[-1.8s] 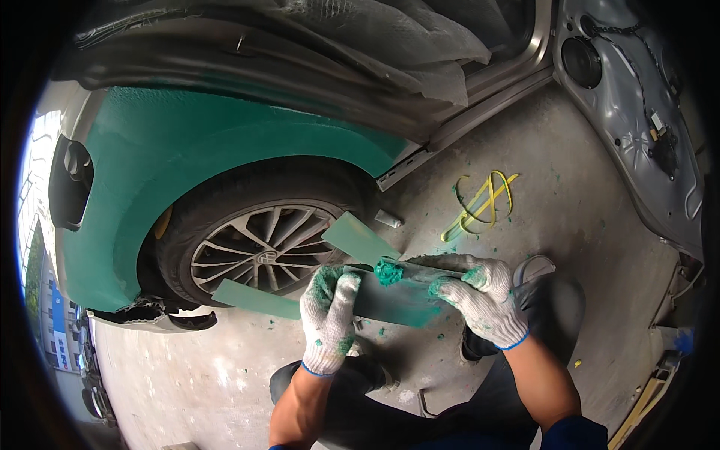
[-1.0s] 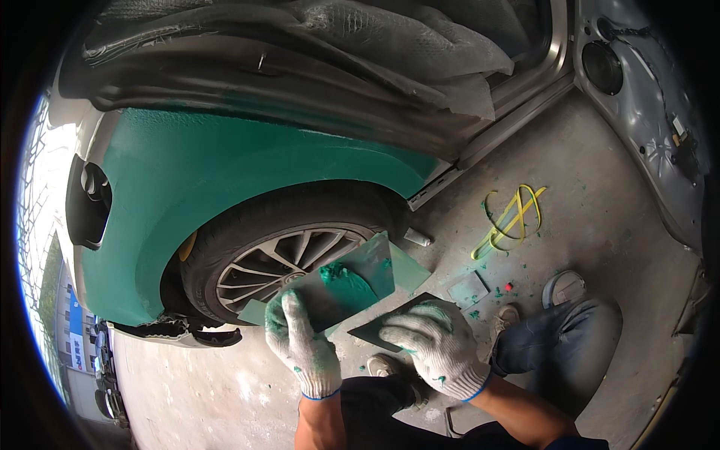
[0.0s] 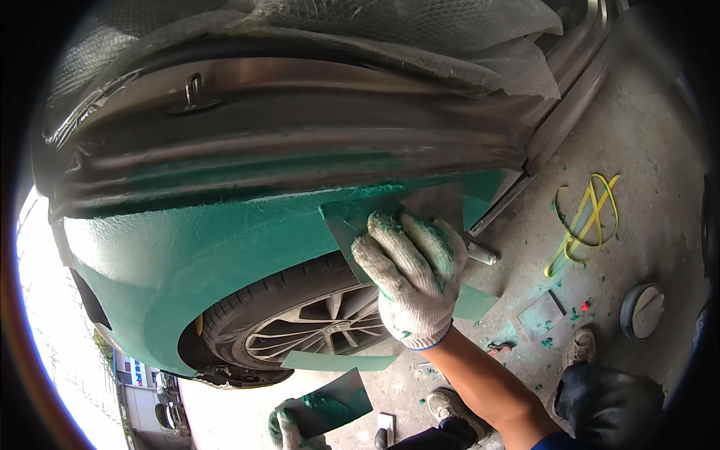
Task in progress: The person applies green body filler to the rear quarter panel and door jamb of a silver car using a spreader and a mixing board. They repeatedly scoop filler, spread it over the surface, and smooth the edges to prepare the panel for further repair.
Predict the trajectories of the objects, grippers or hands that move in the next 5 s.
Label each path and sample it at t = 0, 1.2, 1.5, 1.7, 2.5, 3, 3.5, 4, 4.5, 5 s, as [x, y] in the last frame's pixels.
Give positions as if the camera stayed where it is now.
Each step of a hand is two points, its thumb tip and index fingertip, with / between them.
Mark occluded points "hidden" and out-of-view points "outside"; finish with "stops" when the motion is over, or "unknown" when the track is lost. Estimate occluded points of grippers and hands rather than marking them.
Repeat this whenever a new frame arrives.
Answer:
metal mixing board with green filler: [328, 405] [342, 395] [343, 393] [347, 392] [349, 393] [344, 396] [344, 398] [335, 403] stops
wide metal filler spreader: [391, 228] [451, 211] [460, 203] [461, 219] [457, 234] [447, 234] [423, 241] [385, 229] [418, 261] [434, 360]
left hand: [281, 417]/[293, 405] [293, 403]/[307, 395] [295, 402]/[309, 394] [297, 399]/[310, 392] [296, 399]/[308, 391] [294, 405]/[303, 393] [293, 404]/[305, 393] [287, 412]/[296, 400] [289, 412]/[300, 401] [286, 407]/[295, 395]
right hand: [372, 263]/[358, 244] [440, 243]/[430, 225] [449, 232]/[439, 212] [453, 245]/[446, 229] [440, 259]/[435, 244] [426, 263]/[420, 247] [401, 274]/[390, 261] [358, 268]/[346, 251] [396, 296]/[386, 278] [435, 371]/[422, 357]

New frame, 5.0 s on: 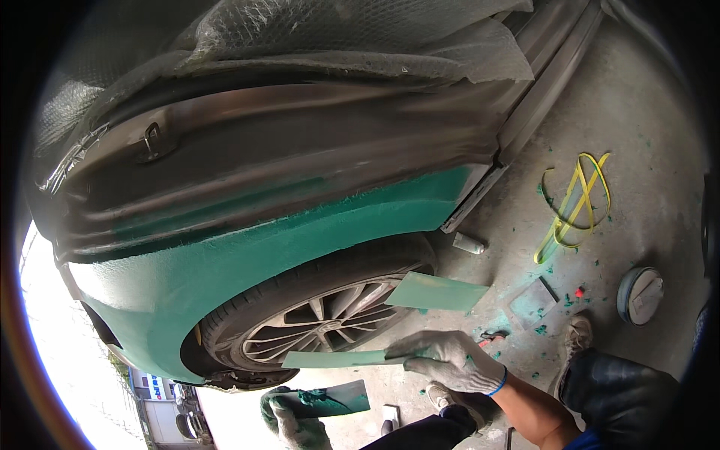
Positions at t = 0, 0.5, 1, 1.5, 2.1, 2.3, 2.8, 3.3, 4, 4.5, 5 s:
metal mixing board with green filler: [324, 400] [336, 393] [343, 388] [340, 405] [349, 401] [349, 402] [402, 425] [346, 424] [352, 436] [354, 439] [366, 432]
wide metal filler spreader: [411, 359] [341, 258] [459, 220] [407, 304] [412, 232] [442, 225] [407, 411] [479, 239] [440, 195] [517, 188] [491, 439]
left hand: [277, 404]/[286, 394] [286, 397]/[294, 389] [293, 390]/[305, 383] [291, 396]/[293, 376] [297, 391]/[305, 376] [296, 391]/[303, 376] [339, 383]/[345, 376] [289, 403]/[298, 384] [281, 402]/[299, 393] [286, 405]/[302, 393] [307, 402]/[320, 394]
right hand: [411, 370]/[398, 356] [344, 257]/[349, 245] [474, 210]/[471, 211] [403, 292]/[407, 292] [415, 215]/[419, 221] [451, 205]/[450, 218] [378, 390]/[391, 393] [480, 245]/[490, 220] [442, 201]/[439, 170] [507, 182]/[512, 163] [440, 408]/[455, 402]

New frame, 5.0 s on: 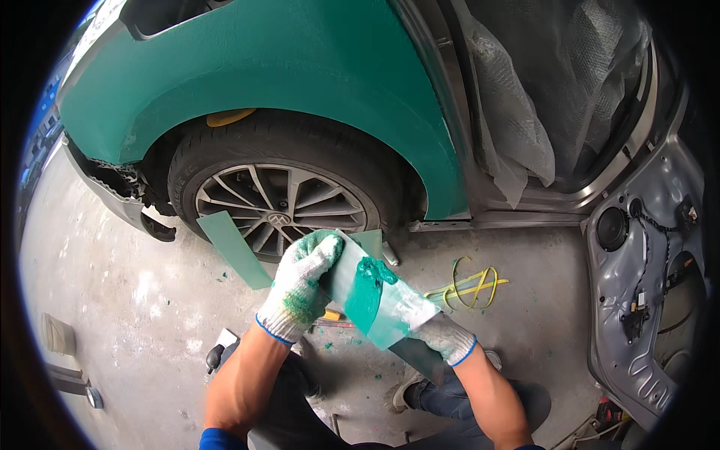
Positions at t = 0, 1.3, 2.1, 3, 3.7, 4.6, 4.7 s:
metal mixing board with green filler: [374, 295] [385, 315] [364, 311] [269, 351] [314, 346] [394, 339] [381, 325]
wide metal filler spreader: [420, 355] [433, 295] [437, 340] [419, 356] [430, 358] [407, 354] [399, 346]
left hand: [337, 246]/[344, 248] [339, 284]/[342, 278] [299, 270]/[310, 266] [227, 340]/[239, 337] [269, 324]/[278, 319] [365, 287]/[384, 287] [342, 273]/[360, 274]
right hand: [399, 312]/[395, 321] [443, 292]/[435, 264] [446, 333]/[439, 320] [439, 345]/[431, 338] [449, 347]/[442, 340] [415, 323]/[410, 313] [407, 323]/[403, 313]

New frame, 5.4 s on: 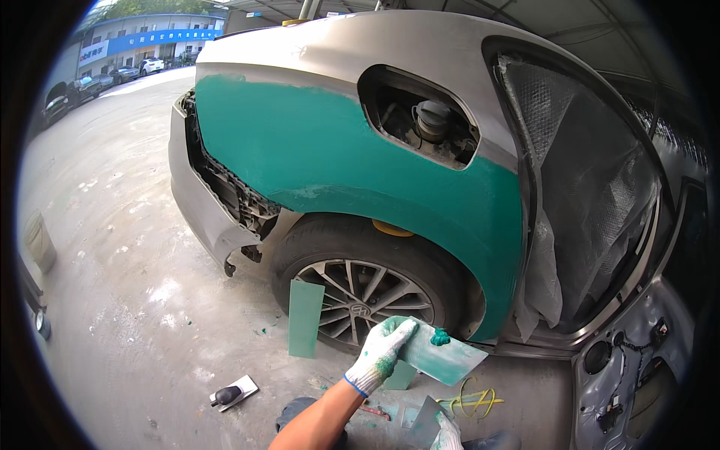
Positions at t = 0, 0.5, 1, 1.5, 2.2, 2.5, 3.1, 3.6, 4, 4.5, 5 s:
metal mixing board with green filler: [440, 353] [439, 345] [439, 338] [436, 333] [368, 398] [280, 381] [254, 357] [217, 347] [238, 289] [189, 295] [196, 292]
wide metal filler spreader: [426, 425] [441, 422] [450, 427] [448, 426] [408, 420] [353, 401] [312, 225] [242, 261] [309, 198] [297, 157] [302, 138]
left hand: [413, 324]/[417, 325] [410, 318]/[417, 317] [413, 312]/[421, 313] [406, 309]/[413, 309] [325, 394]/[332, 385] [239, 376]/[246, 370] [226, 344]/[235, 342] [198, 339]/[204, 340] [213, 272]/[221, 277] [179, 268]/[188, 275] [184, 266]/[193, 273]
right hand: [434, 415]/[429, 411] [443, 413]/[435, 410] [454, 412]/[444, 411] [459, 413]/[450, 411] [413, 435]/[381, 434] [371, 407]/[352, 400] [306, 218]/[306, 201] [255, 240]/[247, 232] [316, 195]/[317, 180] [293, 165]/[286, 153] [301, 145]/[292, 133]

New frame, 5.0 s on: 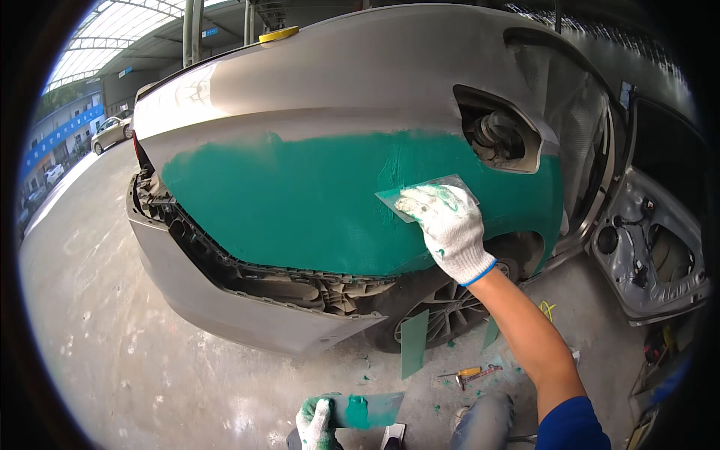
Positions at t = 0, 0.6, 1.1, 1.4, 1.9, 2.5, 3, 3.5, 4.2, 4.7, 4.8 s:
metal mixing board with green filler: [364, 411] [366, 406] [359, 406] [345, 415] [346, 414] [346, 407] [378, 370] [377, 352] [369, 400] [363, 392] [363, 391]
wide metal filler spreader: [426, 198] [417, 137] [427, 248] [422, 180] [415, 178] [427, 265] [406, 353] [412, 360] [452, 211] [445, 186] [446, 214]
left hand: [326, 401]/[335, 397] [326, 394]/[336, 391] [320, 397]/[326, 394] [305, 405]/[316, 400] [302, 405]/[309, 401] [303, 397]/[311, 394] [337, 352]/[343, 348] [362, 355]/[365, 347] [339, 397]/[342, 392] [332, 387]/[336, 385] [333, 386]/[337, 384]
right hand: [425, 206]/[408, 196] [424, 152]/[408, 142] [421, 268]/[410, 256] [425, 198]/[407, 187] [415, 192]/[399, 181] [421, 285]/[408, 274] [418, 367]/[404, 355] [416, 345]/[414, 345] [444, 221]/[432, 210] [442, 200]/[426, 191] [445, 228]/[430, 220]

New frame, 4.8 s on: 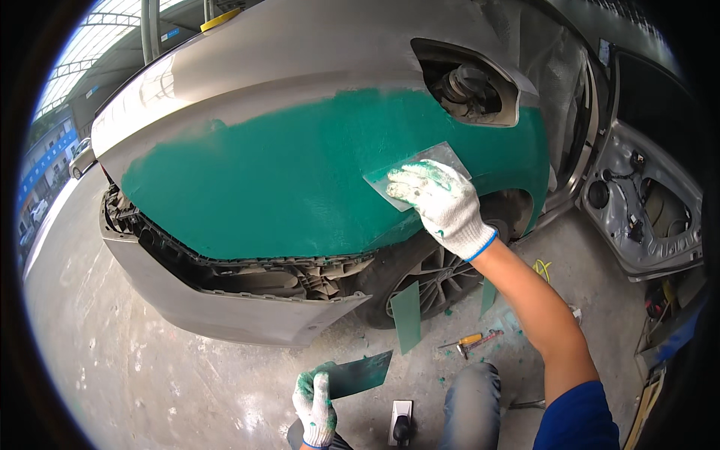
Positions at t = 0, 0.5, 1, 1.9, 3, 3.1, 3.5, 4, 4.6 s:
metal mixing board with green filler: [354, 376] [347, 381] [354, 380] [347, 404] [351, 396] [354, 395] [351, 401] [353, 398] [356, 397]
wide metal filler spreader: [416, 177] [417, 130] [414, 211] [394, 243] [372, 179] [379, 213] [424, 245] [435, 230] [415, 213]
left hand: [322, 375]/[327, 371] [313, 382]/[317, 378] [320, 379]/[325, 375] [316, 405]/[321, 402] [321, 394]/[327, 390] [325, 392]/[331, 388] [322, 398]/[326, 394] [324, 397]/[328, 392] [329, 393]/[333, 389]
right hand: [417, 192]/[399, 186] [424, 142]/[405, 131] [412, 230]/[396, 223] [392, 261]/[379, 240] [373, 191]/[351, 186] [378, 231]/[359, 224] [418, 262]/[405, 253] [432, 246]/[421, 230] [408, 234]/[399, 221]

